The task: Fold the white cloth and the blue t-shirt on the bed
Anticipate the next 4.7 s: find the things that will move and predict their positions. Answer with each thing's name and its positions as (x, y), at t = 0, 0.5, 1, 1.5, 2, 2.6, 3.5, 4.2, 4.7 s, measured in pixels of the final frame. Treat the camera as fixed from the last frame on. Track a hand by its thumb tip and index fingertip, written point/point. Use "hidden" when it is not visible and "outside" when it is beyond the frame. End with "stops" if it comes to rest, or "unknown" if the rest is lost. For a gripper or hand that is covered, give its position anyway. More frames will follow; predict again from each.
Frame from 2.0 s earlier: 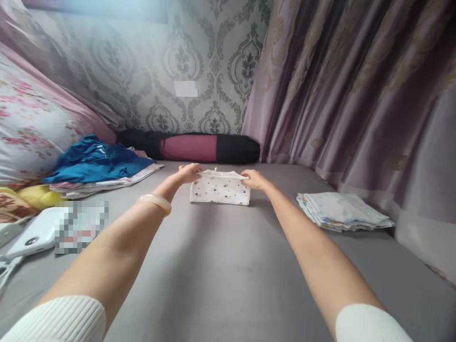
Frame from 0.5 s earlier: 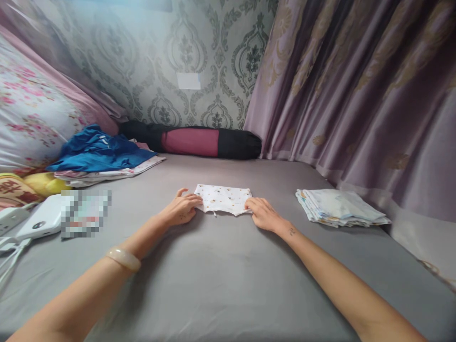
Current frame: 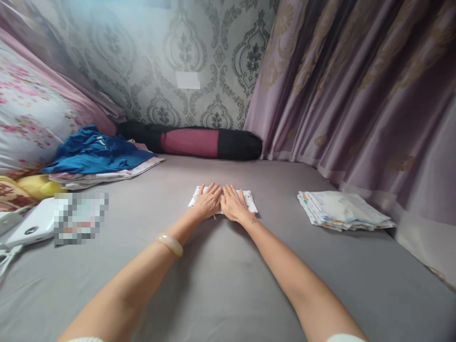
left hand: (221, 198)/(224, 190) (222, 200)/(223, 192) (220, 197)/(220, 190) (221, 198)/(219, 191) (217, 198)/(214, 191) (213, 198)/(211, 191) (206, 196)/(208, 191) (212, 198)/(215, 196) (205, 198)/(211, 196)
right hand: (222, 197)/(223, 188) (223, 201)/(223, 191) (227, 200)/(228, 190) (228, 200)/(229, 191) (230, 200)/(232, 192) (234, 199)/(238, 192) (240, 199)/(245, 192) (236, 199)/(240, 191) (227, 197)/(232, 189)

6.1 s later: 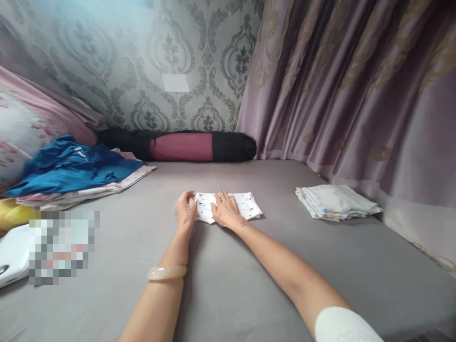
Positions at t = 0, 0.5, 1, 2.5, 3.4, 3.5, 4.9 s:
white patterned cloth: (225, 206) (225, 206) (225, 206) (225, 206) (227, 208) (227, 208) (237, 209)
left hand: (190, 199)/(194, 192) (187, 198)/(192, 192) (185, 198)/(189, 192) (216, 204)/(218, 200) (212, 203)/(212, 196) (205, 201)/(203, 196) (211, 194)/(205, 199)
right hand: (213, 204)/(216, 194) (196, 203)/(203, 194) (197, 203)/(203, 195) (221, 203)/(222, 193) (237, 195)/(236, 191) (246, 193)/(243, 192) (259, 205)/(257, 204)

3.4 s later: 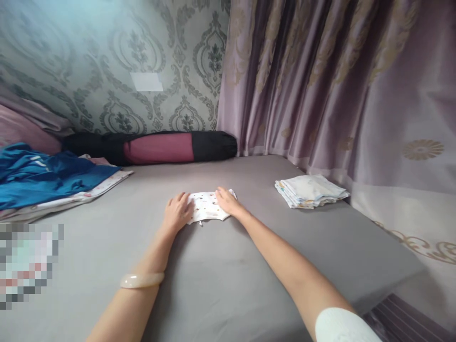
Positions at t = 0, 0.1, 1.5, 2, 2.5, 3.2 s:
white patterned cloth: (206, 206) (206, 206) (223, 208) (278, 190) (321, 179) (325, 180)
left hand: (191, 202)/(192, 196) (184, 201)/(182, 196) (189, 194)/(182, 199) (251, 179)/(245, 181) (295, 177)/(290, 180) (298, 184)/(294, 190)
right hand: (217, 192)/(216, 189) (225, 189)/(223, 189) (238, 200)/(237, 199) (291, 185)/(291, 185) (330, 171)/(331, 175) (341, 176)/(337, 176)

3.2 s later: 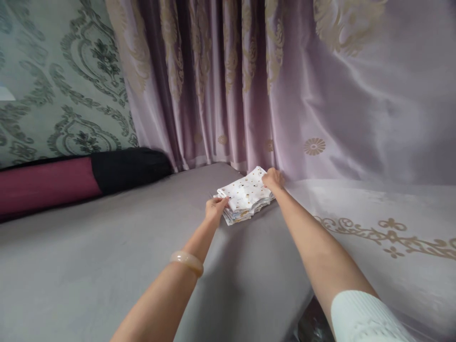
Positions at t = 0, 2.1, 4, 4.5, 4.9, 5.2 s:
left hand: (229, 196)/(227, 203) (110, 237)/(114, 233) outside outside outside outside
right hand: (267, 177)/(266, 176) (178, 221)/(182, 212) (133, 272)/(139, 250) (134, 272)/(138, 252) (71, 272)/(80, 226) (19, 335)/(23, 292)

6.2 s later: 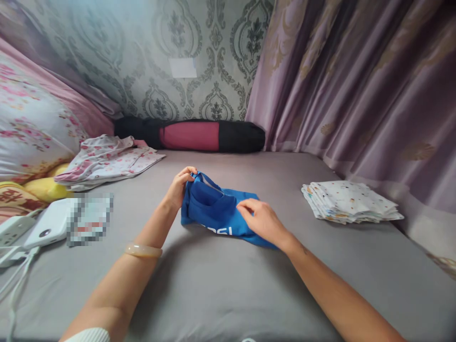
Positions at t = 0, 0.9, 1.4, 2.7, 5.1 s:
blue Pepsi t-shirt: (224, 213) (236, 207) (244, 209) (208, 208) (224, 174)
left hand: (195, 181)/(195, 173) (200, 189)/(201, 183) (206, 177)/(208, 178) (138, 138)/(139, 133) unknown
right hand: (241, 207)/(236, 211) (250, 178)/(249, 181) (267, 181)/(264, 182) (273, 154)/(267, 151) (276, 109)/(275, 112)

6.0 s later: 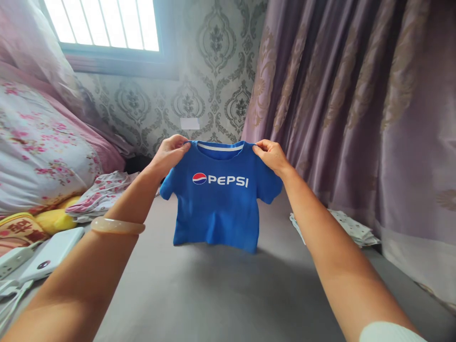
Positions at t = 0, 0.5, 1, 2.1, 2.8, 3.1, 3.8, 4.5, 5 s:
blue Pepsi t-shirt: (218, 196) (216, 197) (198, 237) (217, 249) (216, 251) (216, 251) (215, 252) (216, 254) (216, 256)
left hand: (194, 144)/(192, 145) (184, 146)/(186, 144) (144, 131)/(147, 121) (202, 193)/(202, 194) (196, 198)/(190, 204) (186, 202)/(184, 205) (184, 202)/(182, 200) (180, 204)/(181, 203) (209, 207)/(209, 202)
right hand: (252, 147)/(252, 150) (256, 146)/(253, 147) (276, 136)/(273, 139) (239, 196)/(239, 198) (253, 197)/(250, 205) (255, 209)/(251, 209) (258, 203)/(257, 205) (261, 205)/(257, 205) (228, 205)/(230, 200)

